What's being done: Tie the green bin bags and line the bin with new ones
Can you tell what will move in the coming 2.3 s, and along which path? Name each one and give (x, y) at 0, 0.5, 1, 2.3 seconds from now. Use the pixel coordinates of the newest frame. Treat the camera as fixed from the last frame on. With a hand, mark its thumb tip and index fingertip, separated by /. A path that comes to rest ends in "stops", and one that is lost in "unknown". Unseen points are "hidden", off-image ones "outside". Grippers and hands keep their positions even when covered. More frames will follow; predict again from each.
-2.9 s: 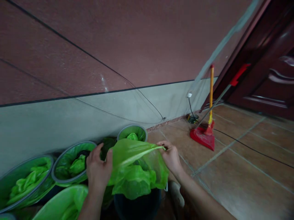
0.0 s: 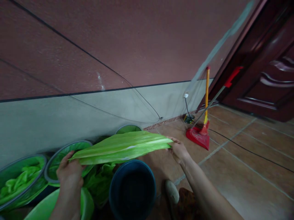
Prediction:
folded green bin bag: (123, 149) (129, 155) (125, 154) (127, 156)
left hand: (82, 155)/(77, 153) (99, 154)/(92, 144) (132, 155)/(136, 150) (129, 152)/(134, 147)

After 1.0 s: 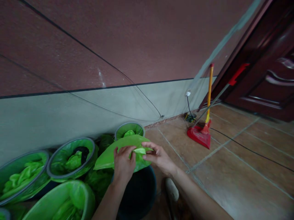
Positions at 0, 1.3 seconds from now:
right hand: (142, 159)/(142, 146) (142, 161)/(143, 155)

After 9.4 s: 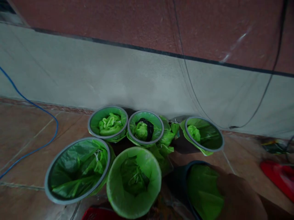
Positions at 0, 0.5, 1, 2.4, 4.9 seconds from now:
folded green bin bag: hidden hidden outside hidden (236, 211)
crumpled green bin bag: (110, 124) (110, 124) (110, 124) (108, 123) (125, 168)

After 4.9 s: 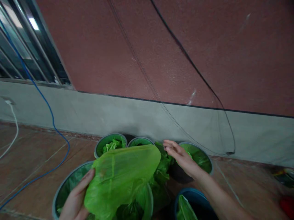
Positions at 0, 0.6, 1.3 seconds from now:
right hand: (166, 148)/(164, 143) outside outside

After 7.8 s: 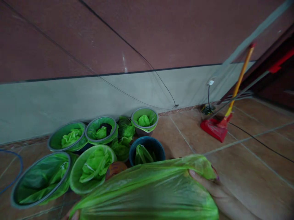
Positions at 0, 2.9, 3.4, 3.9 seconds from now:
thin green bin bag: (149, 191) (125, 179) (115, 174) (94, 186)
right hand: (189, 171)/(175, 169) (134, 196)/(119, 176) (119, 168)/(117, 168) (99, 190)/(96, 195)

